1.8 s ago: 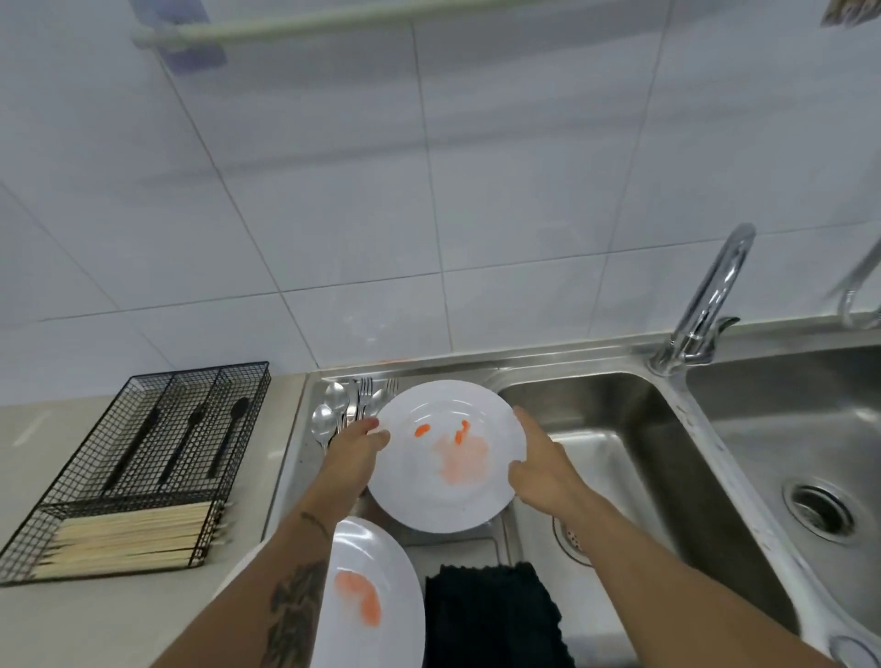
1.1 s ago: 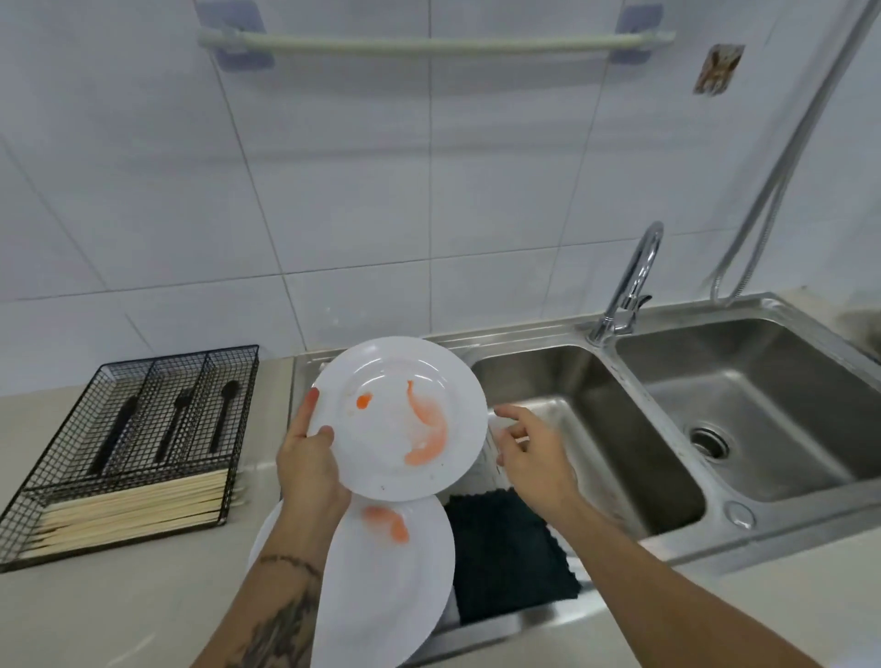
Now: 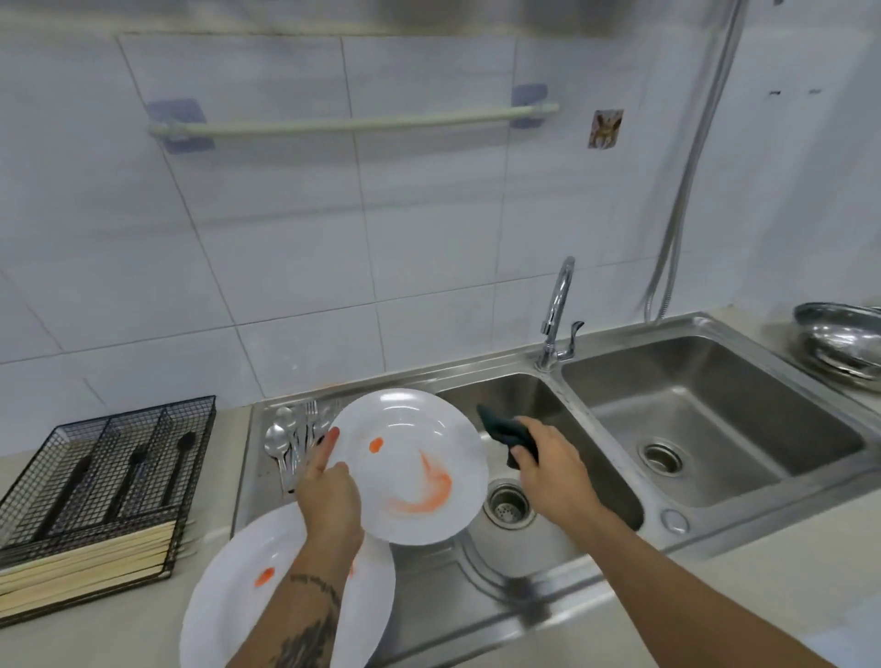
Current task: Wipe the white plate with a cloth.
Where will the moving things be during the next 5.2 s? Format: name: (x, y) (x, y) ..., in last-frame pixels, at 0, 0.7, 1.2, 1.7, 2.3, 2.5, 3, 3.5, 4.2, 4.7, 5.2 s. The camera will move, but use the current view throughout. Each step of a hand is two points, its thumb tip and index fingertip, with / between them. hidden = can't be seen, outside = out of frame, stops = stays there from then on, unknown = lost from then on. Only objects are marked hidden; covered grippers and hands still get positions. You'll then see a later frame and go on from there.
white plate: (406, 467) (492, 415) (494, 413) (454, 413) (298, 451) (295, 449) (298, 449) (300, 454) (314, 453) (293, 454) (313, 439)
dark green cloth: (508, 434) (516, 406) (506, 386) (455, 439) (337, 454) (331, 452) (354, 441) (356, 400) (316, 495) (334, 383) (257, 457)
left hand: (342, 474)/(338, 429) (448, 412)/(463, 365) (441, 399)/(452, 357) (377, 411)/(380, 377) (205, 439)/(212, 404) (200, 436)/(208, 403) (203, 428)/(213, 398) (202, 416)/(211, 383) (218, 421)/(227, 392) (192, 424)/(200, 403) (210, 413)/(222, 388)
right hand: (517, 447)/(511, 420) (533, 411)/(524, 388) (520, 397)/(507, 373) (441, 465)/(433, 416) (341, 489)/(344, 466) (326, 470)/(322, 441) (332, 484)/(349, 415) (345, 448)/(350, 379) (292, 537)/(277, 476) (321, 425)/(328, 363) (235, 502)/(235, 426)

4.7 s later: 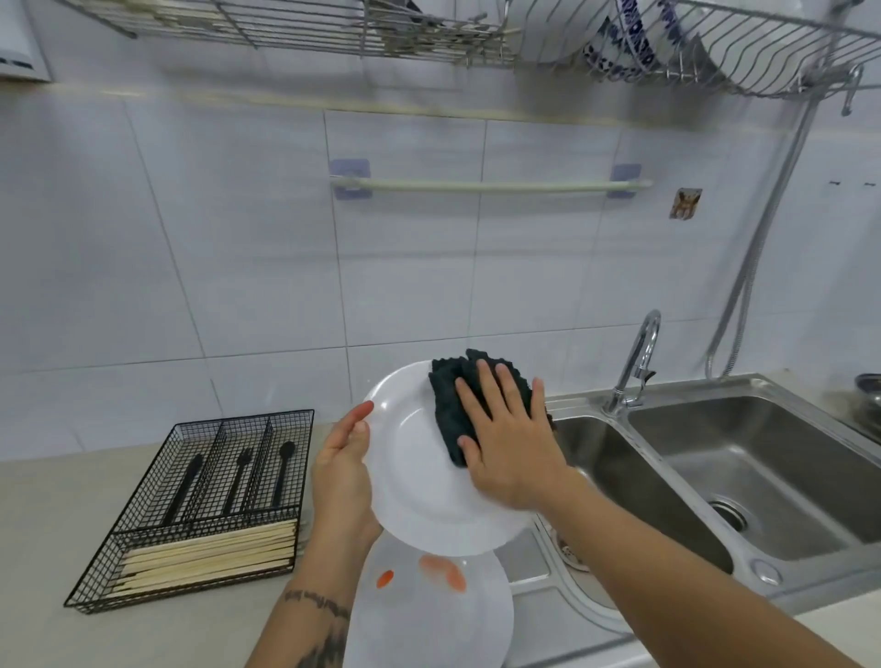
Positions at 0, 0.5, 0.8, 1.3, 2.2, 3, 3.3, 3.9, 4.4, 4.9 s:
white plate: (449, 459) (471, 446) (449, 449) (424, 401) (472, 441) (413, 407) (433, 415) (463, 472) (466, 486) (458, 434)
dark green cloth: (474, 401) (422, 457) (472, 384) (450, 460) (441, 373) (415, 467) (439, 447) (505, 400) (484, 385) (496, 357)
left hand: (365, 424)/(376, 405) (384, 415)/(399, 394) (371, 408)/(385, 393) (337, 381)/(349, 361) (372, 398)/(386, 366) (324, 402)/(321, 374) (348, 428)/(351, 405) (421, 431)/(443, 397) (419, 422)/(438, 389) (379, 392)/(387, 363)
right hand: (465, 437)/(466, 384) (411, 493)/(406, 428) (458, 426)/(459, 367) (440, 499)/(437, 436) (429, 411)/(436, 348) (418, 523)/(402, 461) (487, 463)/(451, 439) (518, 425)/(496, 393) (473, 419)/(479, 362) (501, 371)/(500, 322)

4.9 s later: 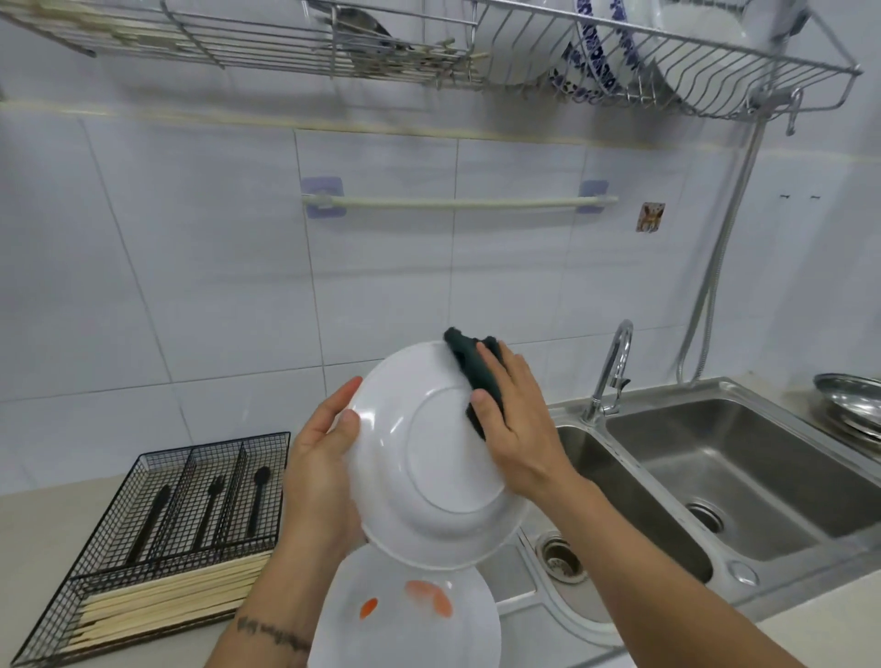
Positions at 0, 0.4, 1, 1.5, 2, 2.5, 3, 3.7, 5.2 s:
white plate: (439, 455) (461, 446) (462, 479) (473, 491) (441, 467) (454, 497) (452, 460) (417, 464) (515, 485)
dark green cloth: (475, 375) (446, 481) (442, 404) (469, 415) (521, 451) (476, 421) (460, 460) (454, 469) (514, 452)
left hand: (356, 415)/(364, 385) (386, 426)/(385, 395) (399, 429)/(408, 395) (398, 433)/(404, 400) (359, 450)/(358, 416) (383, 447)/(390, 415) (390, 438)/(391, 407) (390, 453)/(411, 438) (438, 468)/(442, 429)
right hand: (480, 388)/(478, 339) (416, 516)/(412, 441) (432, 410)/(430, 358) (448, 423)/(451, 373) (529, 456)/(521, 406) (476, 428)/(470, 381) (444, 476)/(447, 411) (452, 460)/(456, 451) (502, 478)/(491, 420)

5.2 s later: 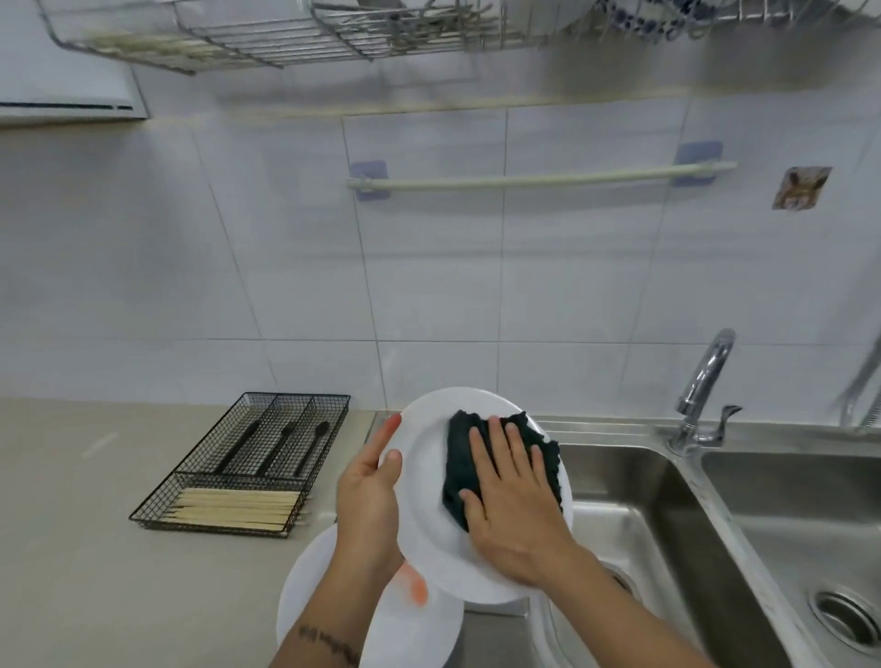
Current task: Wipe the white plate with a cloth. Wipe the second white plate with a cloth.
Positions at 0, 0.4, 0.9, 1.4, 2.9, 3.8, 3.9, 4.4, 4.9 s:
white plate: (478, 496) (423, 522) (324, 542) (203, 639) (183, 593) stops
white plate: (374, 606) (374, 606) (374, 606) (374, 606) (353, 608) (386, 577) (411, 553) (544, 498) (593, 472)
dark green cloth: (493, 461) (409, 491) (266, 513) (200, 533) (424, 580) (509, 563) (526, 545) (601, 493) (640, 499)
left hand: (397, 458)/(405, 420) (320, 487)/(329, 448) (181, 504)/(193, 465) (37, 636)/(44, 598) (300, 597)/(297, 550) (316, 548)/(306, 505) (339, 531)/(335, 486) (476, 456)/(490, 417) (546, 448)/(569, 407)
right hand: (468, 485)/(478, 421) (381, 512)/(392, 449) (236, 528)/(254, 465) (217, 545)/(207, 503) (441, 576)/(412, 523) (519, 546)/(484, 513) (535, 531)/(500, 497) (633, 514)/(597, 474) (664, 519)/(637, 480)

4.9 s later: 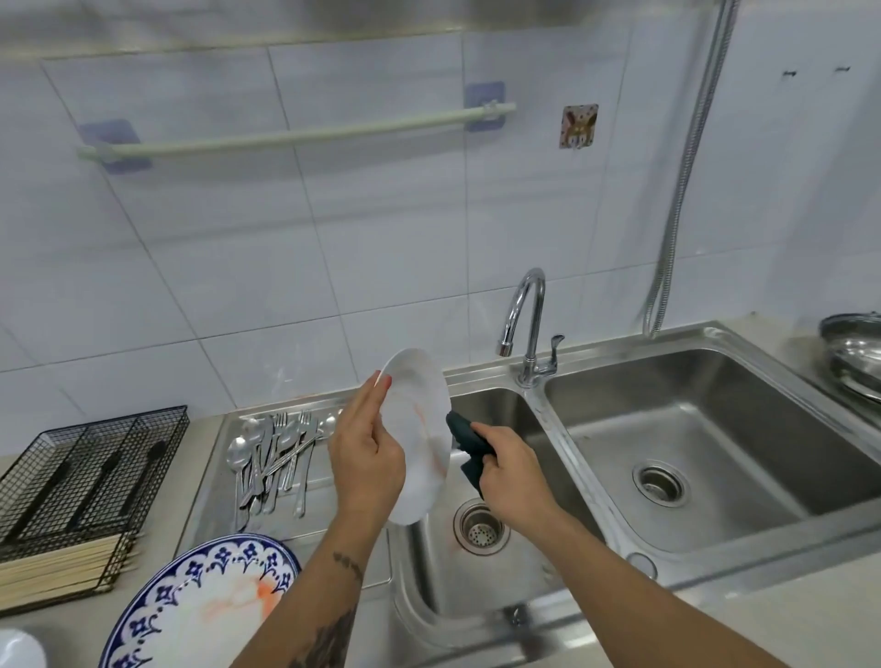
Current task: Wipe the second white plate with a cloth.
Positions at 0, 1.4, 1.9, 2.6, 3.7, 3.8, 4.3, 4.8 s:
white plate: (412, 435) (249, 495) (170, 531) (160, 514) (182, 517) (190, 518) (173, 524) (202, 536)
dark green cloth: (469, 445) (250, 492) (133, 514) (205, 502) (144, 503) (93, 556) (158, 497) (205, 453)
left hand: (368, 421)/(385, 375) (117, 487)/(118, 452) outside outside (14, 494)/(28, 454) (21, 492)/(32, 455) outside/(7, 461) (31, 503)/(43, 465)
right hand: (490, 458)/(467, 427) (227, 536)/(266, 474) (90, 576)/(131, 484) (202, 545)/(212, 474) (125, 560)/(129, 466) (75, 608)/(64, 515) (134, 545)/(165, 449) (171, 491)/(224, 413)

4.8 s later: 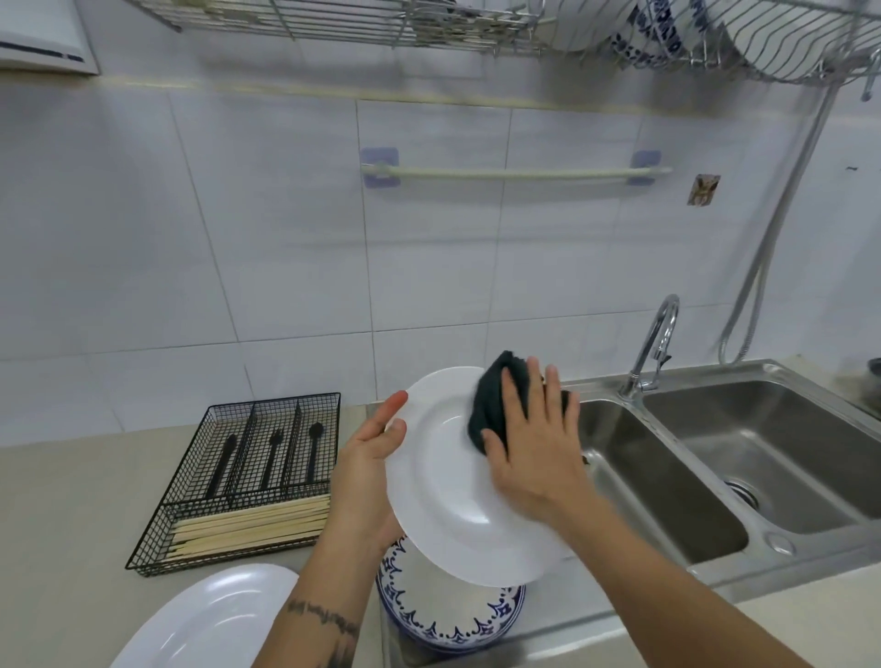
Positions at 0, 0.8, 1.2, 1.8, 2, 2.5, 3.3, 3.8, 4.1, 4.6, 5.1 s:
white plate: (476, 477) (481, 462) (445, 436) (455, 447) (473, 463) (403, 418) (456, 444) (468, 464) (460, 464) (459, 408) (479, 440)
dark green cloth: (507, 402) (478, 382) (379, 467) (432, 449) (464, 389) (452, 467) (527, 400) (503, 386) (503, 390) (509, 427) (486, 390)
left hand: (407, 424)/(409, 396) (396, 408)/(396, 382) (341, 388)/(348, 361) (367, 395)/(373, 372) (388, 405)/(391, 378) (322, 395)/(309, 368) (412, 420)/(426, 367) (420, 422)/(437, 379) (411, 420)/(424, 379) (404, 404)/(392, 361) (419, 412)/(416, 370)
right hand: (489, 428)/(511, 374) (461, 403)/(478, 340) (392, 494)/(348, 426) (419, 486)/(407, 418) (445, 424)/(457, 356) (452, 505)/(443, 436) (523, 386)/(500, 356) (489, 410)/(503, 338) (470, 425)/(462, 361) (489, 447)/(501, 391) (452, 397)/(448, 350)

